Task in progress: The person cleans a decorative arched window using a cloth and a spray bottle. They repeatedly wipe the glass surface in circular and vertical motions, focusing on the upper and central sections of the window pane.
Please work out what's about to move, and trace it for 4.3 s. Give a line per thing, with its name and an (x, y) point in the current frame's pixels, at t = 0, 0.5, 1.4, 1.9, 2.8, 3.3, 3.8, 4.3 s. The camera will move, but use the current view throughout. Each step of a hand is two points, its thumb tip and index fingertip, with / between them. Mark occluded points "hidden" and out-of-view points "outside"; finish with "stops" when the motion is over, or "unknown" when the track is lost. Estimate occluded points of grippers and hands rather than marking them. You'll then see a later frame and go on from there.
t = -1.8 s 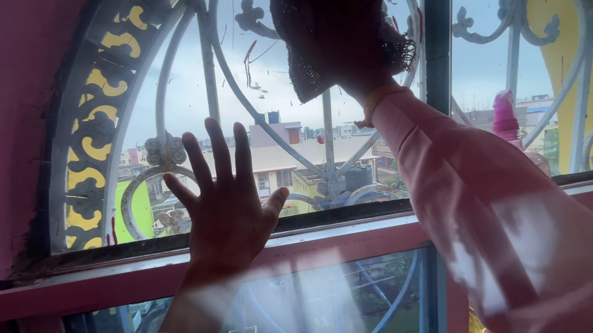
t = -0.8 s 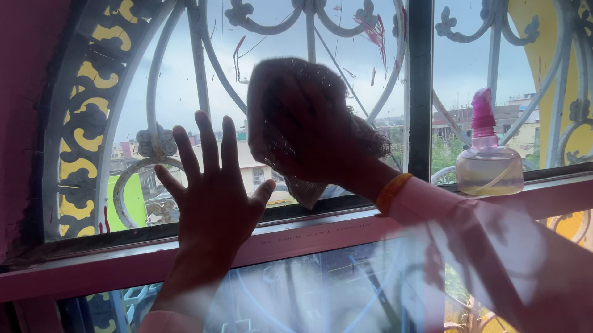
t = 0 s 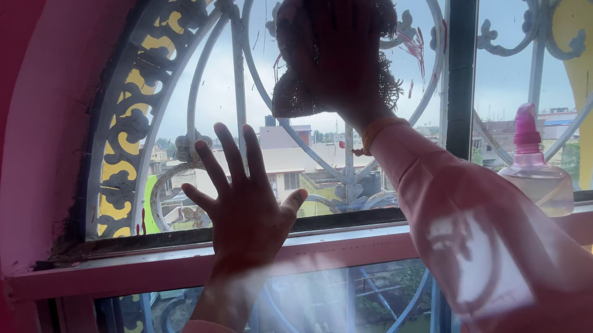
brown mesh cleaning cloth: (334, 48) (329, 60) (324, 65) (302, 48) (296, 68) (294, 78) (275, 129) (268, 54)
left hand: (307, 193)/(242, 125) (305, 191)/(240, 128) (247, 189)/(219, 132) (247, 187)/(219, 128) (249, 190)/(224, 134) (251, 187)/(220, 128) (252, 189)/(221, 130) (247, 185)/(217, 118)
right hand: (290, 38)/outside (287, 56)/(307, 2) (303, 107)/(282, 57) (262, 51)/(274, 1) (258, 79)/(270, 25) (255, 90)/(264, 35) (253, 164)/(234, 120) (237, 60)/(235, 10)

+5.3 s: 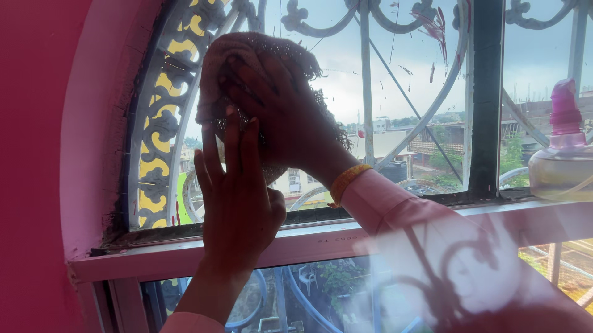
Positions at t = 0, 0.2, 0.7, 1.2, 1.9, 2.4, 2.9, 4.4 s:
brown mesh cleaning cloth: (264, 100) (260, 111) (269, 84) (202, 154) (317, 136) (351, 136) (337, 124) (344, 43)
left hand: (260, 187)/(247, 122) (260, 190)/(253, 122) (267, 180)/(238, 137) (263, 166)/(236, 134) (261, 180)/(243, 145) (352, 156)/(328, 112) (367, 123)/(339, 82) (365, 35)/outside
right hand: (234, 125)/(226, 79) (229, 141)/(219, 96) (248, 129)/(222, 80) (231, 115)/(226, 61) (296, 158)/(291, 111) (321, 151)/(318, 105) (403, 163)/(398, 132) (441, 125)/(455, 95)

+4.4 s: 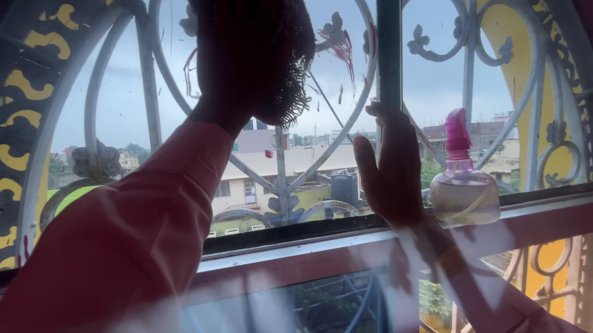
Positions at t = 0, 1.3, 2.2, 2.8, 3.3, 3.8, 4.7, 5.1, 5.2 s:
brown mesh cleaning cloth: (261, 46) (311, 148) (281, 70) (295, 89) (305, 117) (305, 144) (237, 82) (244, 95) (248, 98)
left hand: (285, 41)/outside (327, 152)/(337, 112) (305, 62)/(290, 11) (321, 99)/(315, 48) (331, 122)/(330, 80) (317, 135)/(337, 116) (260, 77)/(249, 30) (272, 102)/(260, 51) (274, 106)/(263, 55)

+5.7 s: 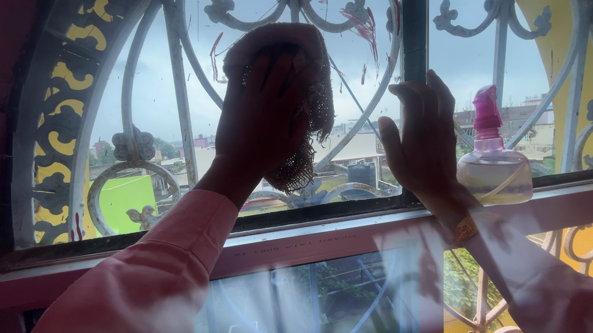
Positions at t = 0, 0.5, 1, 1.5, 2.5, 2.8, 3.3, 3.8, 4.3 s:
brown mesh cleaning cloth: (282, 100) (307, 131) (281, 40) (295, 66) (327, 154) (295, 55) (314, 74) (329, 95) (347, 136)
left hand: (305, 112)/(303, 64) (314, 147)/(333, 103) (308, 49)/(303, 3) (317, 61)/(308, 16) (341, 154)/(378, 136) (325, 45)/(315, 2) (336, 76)/(331, 23) (347, 105)/(349, 61) (360, 155)/(378, 109)

